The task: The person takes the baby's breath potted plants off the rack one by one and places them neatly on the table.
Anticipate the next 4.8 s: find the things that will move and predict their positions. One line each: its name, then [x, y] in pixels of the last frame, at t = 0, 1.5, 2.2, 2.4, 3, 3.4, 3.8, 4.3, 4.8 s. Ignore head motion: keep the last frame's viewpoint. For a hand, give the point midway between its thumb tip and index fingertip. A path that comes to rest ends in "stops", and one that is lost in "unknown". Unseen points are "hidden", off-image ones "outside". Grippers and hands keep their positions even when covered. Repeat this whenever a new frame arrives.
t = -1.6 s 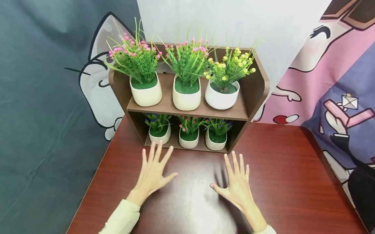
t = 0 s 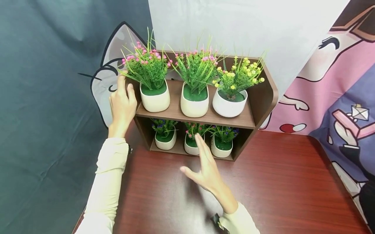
pink flower plant in cream pot: [153, 84] [153, 92] [165, 156] [182, 171] [264, 181] [262, 160] [255, 147] [254, 148] [251, 148]
right hand: [188, 151] [154, 98] [171, 158] [187, 176] [264, 190] [262, 168] [251, 152] [255, 152] [257, 163]

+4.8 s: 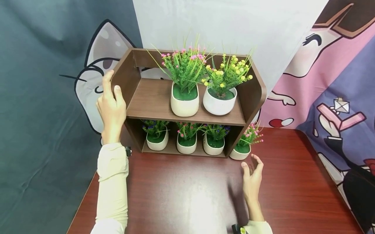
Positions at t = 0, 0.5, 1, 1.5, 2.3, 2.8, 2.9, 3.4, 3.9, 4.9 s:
pink flower plant in cream pot: [185, 88] [185, 88] [185, 88] [184, 87] [190, 116] [183, 140] [184, 143] [185, 168] [227, 181] [261, 147]
right hand: [248, 160] [200, 121] [187, 100] [185, 100] [193, 134] [191, 153] [192, 156] [194, 181] [232, 198] [264, 160]

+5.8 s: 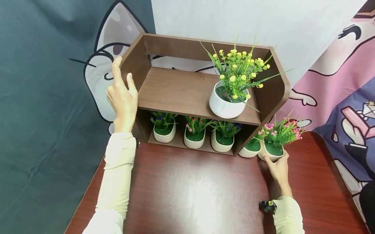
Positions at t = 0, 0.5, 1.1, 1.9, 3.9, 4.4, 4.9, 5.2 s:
yellow flower plant in round white pot: [230, 90] [230, 90] [230, 90] [231, 90] hidden hidden [300, 147] [298, 148]
right hand: [275, 153] [284, 156] [240, 119] [231, 97] unknown

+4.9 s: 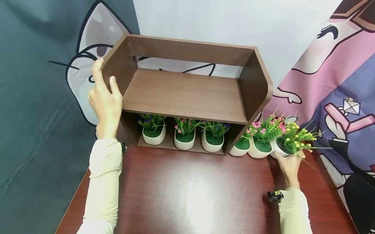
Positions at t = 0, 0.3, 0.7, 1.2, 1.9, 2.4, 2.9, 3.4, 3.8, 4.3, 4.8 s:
purple flower plant in cream pot: [214, 136] [214, 136] [214, 136] [214, 136] [212, 137] [212, 136] [215, 154] [231, 171] [247, 168] [245, 164] [245, 163]
right hand: [287, 149] [283, 153] [283, 168] [235, 170] [216, 146] [213, 143] [217, 163] [231, 181] [245, 180] [245, 176] [247, 184]

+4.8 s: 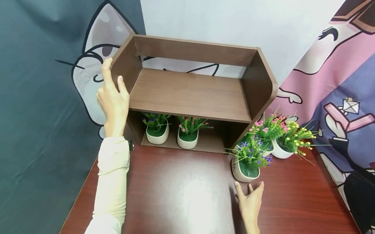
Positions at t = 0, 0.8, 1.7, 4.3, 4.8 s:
right hand: [250, 183] [203, 165] [190, 142] unknown

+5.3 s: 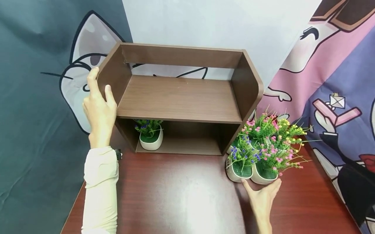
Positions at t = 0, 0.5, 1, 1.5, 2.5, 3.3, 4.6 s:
purple flower plant in cream pot: [150, 135] [150, 135] [150, 135] [150, 135] [149, 136] [185, 170] hidden
right hand: [261, 180] [262, 178] [263, 186] [189, 170] [151, 141] [185, 178] unknown

